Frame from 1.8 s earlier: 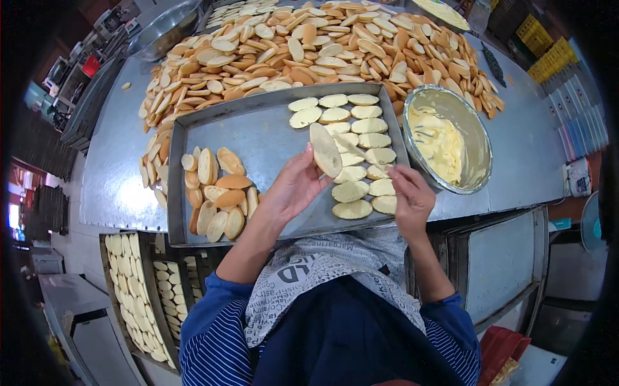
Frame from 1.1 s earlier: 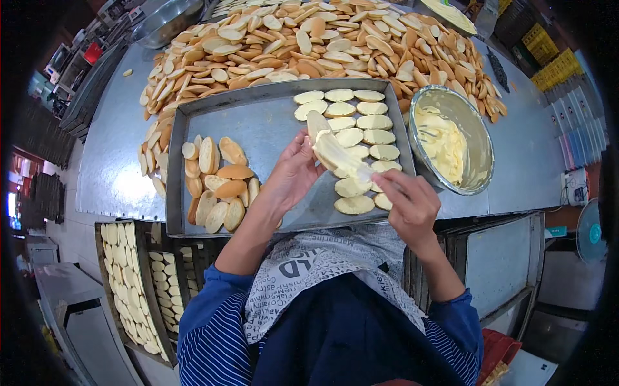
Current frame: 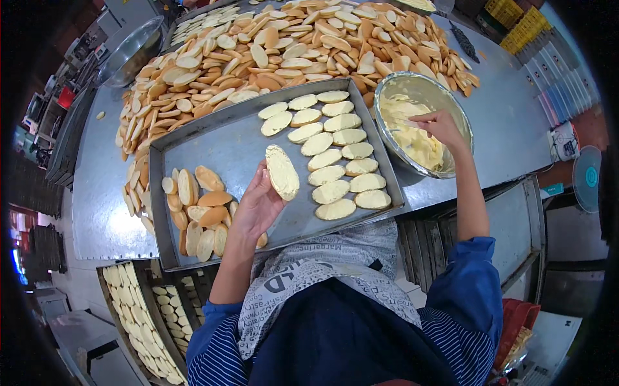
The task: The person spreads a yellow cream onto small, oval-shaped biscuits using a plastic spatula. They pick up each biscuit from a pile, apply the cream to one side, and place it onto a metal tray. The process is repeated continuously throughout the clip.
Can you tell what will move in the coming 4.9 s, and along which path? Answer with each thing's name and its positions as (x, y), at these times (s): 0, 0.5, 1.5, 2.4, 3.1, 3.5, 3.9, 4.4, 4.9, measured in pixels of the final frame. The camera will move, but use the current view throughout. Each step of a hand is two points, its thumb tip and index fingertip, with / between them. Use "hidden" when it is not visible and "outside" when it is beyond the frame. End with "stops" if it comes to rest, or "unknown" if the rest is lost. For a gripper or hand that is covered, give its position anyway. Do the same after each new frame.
translucent plastic spatula: (406, 124) (432, 135) (333, 177) (328, 163) (347, 193) (381, 163) (393, 159) (432, 139) (425, 143)
oval biscuit: (281, 172) (286, 170) (287, 175) (282, 188) (256, 175) (262, 161) (262, 148) stops
left hand: (266, 172)/(275, 157) (273, 169)/(281, 150) (284, 163)/(299, 150) (287, 169)/(298, 153) (257, 162)/(259, 151) (264, 155)/(259, 145) (264, 155)/(256, 140) (235, 155)/(229, 139) (199, 188)/(208, 172)
right hand: (418, 125)/(412, 118) (446, 145)/(441, 137) (382, 200)/(362, 184) (370, 183)/(354, 172) (398, 203)/(377, 189) (414, 185)/(406, 170) (422, 185)/(418, 170) (447, 148)/(439, 136) (440, 146)/(433, 140)

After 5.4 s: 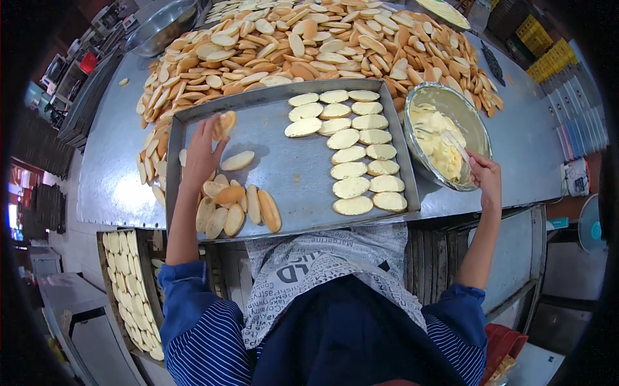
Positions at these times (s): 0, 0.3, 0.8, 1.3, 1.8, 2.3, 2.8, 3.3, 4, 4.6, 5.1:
translucent plastic spatula: (458, 148) (425, 145) (344, 157) (341, 176) (357, 129) (367, 164) (439, 151) (432, 147) (452, 156) (379, 159) (349, 174)
oval biscuit: (224, 124) (274, 129) (317, 143) (304, 141) (312, 151) (258, 118) (266, 108) stops
oval biscuit: (237, 160) (237, 160) (237, 160) (237, 160) (237, 160) (237, 160) (237, 160) (228, 163) (271, 158) (312, 157) (297, 157)
left hand: (226, 140)/(218, 118) (265, 134)/(269, 125) (298, 143)/(319, 132) (288, 141)/(307, 131) (296, 150)/(309, 135) (249, 112)/(261, 116) (244, 95)/(255, 98) (241, 170)/(232, 159) (270, 145)/(285, 143) (299, 153)/(312, 143) (290, 154)/(301, 143)
right hand: (469, 158)/(465, 150) (441, 163)/(437, 152) (391, 192)/(373, 171) (395, 199)/(377, 183) (396, 166)/(381, 144) (405, 188)/(395, 174) (448, 172)/(448, 159) (445, 153)/(440, 147) (469, 166)/(463, 159) (400, 183)/(395, 168) (396, 196)/(374, 177)

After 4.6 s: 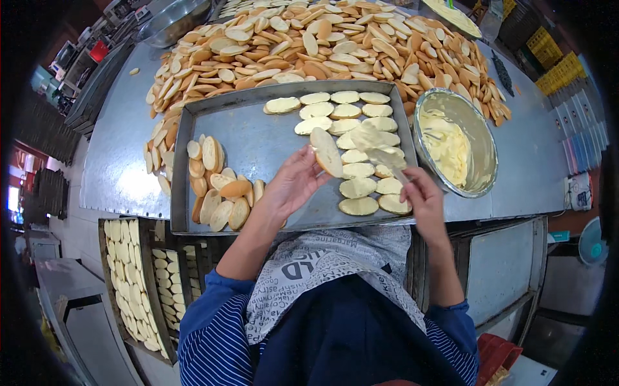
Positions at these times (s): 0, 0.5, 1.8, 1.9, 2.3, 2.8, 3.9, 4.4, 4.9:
translucent plastic spatula: (387, 160) (357, 173) (348, 180) (347, 169) (386, 164) (425, 156) (453, 149) (459, 149) (378, 156)
oval biscuit: (326, 152) (313, 150) (297, 143) (301, 144) (294, 153) (274, 121) (281, 118) stops
oval biscuit: (210, 152) (210, 152) (210, 152) (210, 152) (210, 152) (210, 152) (200, 143) (282, 152) (327, 154)
left hand: (309, 150)/(322, 141) (300, 151)/(311, 140) (296, 146)/(288, 125) (298, 147)/(291, 125) (285, 154)/(278, 138) (272, 130)/(261, 115) (207, 147)/(195, 141) (271, 142)/(286, 140) (311, 145)/(329, 142)
right hand: (407, 185)/(403, 170) (402, 198)/(382, 178) (396, 205)/(373, 185) (395, 205)/(372, 183) (425, 205)/(409, 177) (450, 199)/(443, 171) (471, 162)/(462, 151) (473, 166)/(469, 155) (403, 185)/(396, 167)

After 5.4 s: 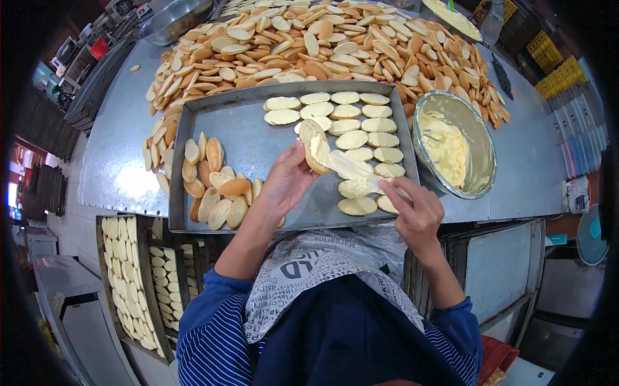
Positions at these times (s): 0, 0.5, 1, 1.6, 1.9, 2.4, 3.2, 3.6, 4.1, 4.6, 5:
translucent plastic spatula: (358, 172) (456, 147) (447, 160) (461, 155) (459, 156) (376, 157) (368, 152) (359, 155) (349, 167) (366, 163) (363, 168)
oval biscuit: (314, 147) (310, 146) (301, 147) (309, 149) (336, 151) (346, 146) (343, 150) (320, 140) (319, 137) stops
left hand: (299, 140)/(317, 137) (292, 141)/(306, 136) (281, 144)/(295, 139) (289, 145)/(302, 141) (319, 145)/(332, 142) (329, 138)/(344, 135) (324, 141)/(341, 134) (312, 137)/(315, 124) (309, 135)/(310, 124) (306, 129)/(309, 119) (307, 134)/(306, 117)
right hand: (407, 201)/(386, 180) (467, 154)/(458, 141) (464, 170)/(455, 160) (475, 170)/(468, 160) (468, 174)/(463, 162) (423, 195)/(408, 171) (404, 186)/(390, 167) (409, 194)/(391, 167) (403, 202)/(381, 178) (414, 198)/(397, 175) (412, 201)/(393, 179)

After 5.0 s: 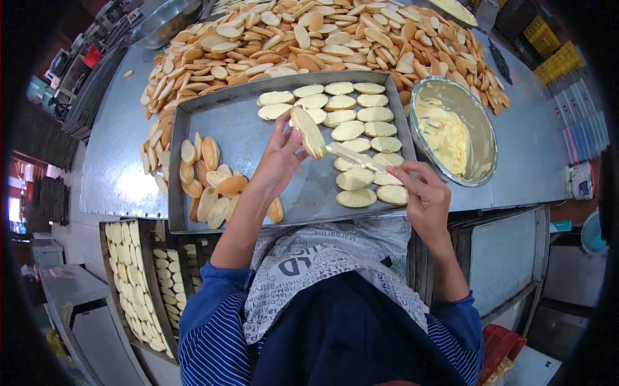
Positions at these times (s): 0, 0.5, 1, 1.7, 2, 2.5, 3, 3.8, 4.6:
translucent plastic spatula: (360, 159) (389, 154) (456, 140) (465, 129) (470, 133) (444, 138) (454, 149) (455, 152) (445, 142)
oval biscuit: (308, 132) (296, 146) (316, 137) stops
left hand: (300, 127)/(299, 110) (293, 155)/(281, 139) (297, 141)/(296, 121) (348, 134)/(351, 111) (360, 137)/(364, 122) (268, 147)/(261, 137) (241, 187)/(235, 173) (263, 192)/(258, 170) (246, 174)/(241, 165)
right hand: (411, 191)/(390, 169) (425, 183)/(416, 167) (470, 168)/(469, 152) (480, 162)/(478, 145) (484, 166)/(483, 150) (458, 144)/(450, 134) (470, 162)/(461, 151) (475, 163)/(466, 151) (461, 146)/(454, 138)

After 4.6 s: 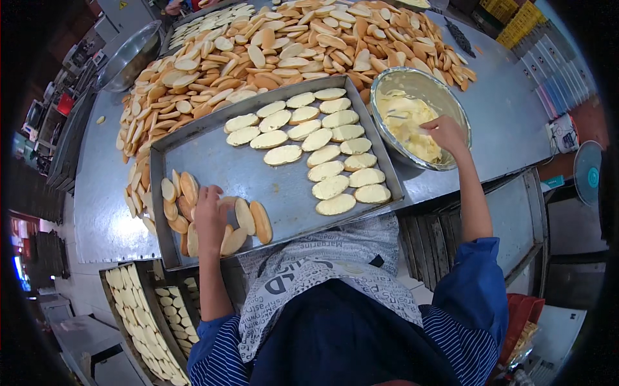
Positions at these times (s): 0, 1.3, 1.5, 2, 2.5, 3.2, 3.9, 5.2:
translucent plastic spatula: (414, 130) (351, 153) (325, 172) (313, 182) (318, 177) (324, 165) (354, 178) (405, 149)
oval biscuit: hidden (275, 169) (284, 171) (271, 172) (281, 175) (271, 181) (283, 187) (329, 218)
left hand: (225, 203)/(219, 195) (257, 167)/(273, 152) (262, 167)/(279, 154) (251, 171)/(265, 154) (261, 170)/(269, 155) (261, 182)/(262, 160) (279, 196)/(269, 179) (315, 226)/(313, 211)
right hand: (431, 130)/(422, 124) (378, 177)/(372, 164) (363, 188)/(349, 177) (371, 191)/(346, 182) (363, 199)/(342, 188) (373, 187)/(351, 171) (387, 196)/(378, 185) (424, 175)/(422, 160)

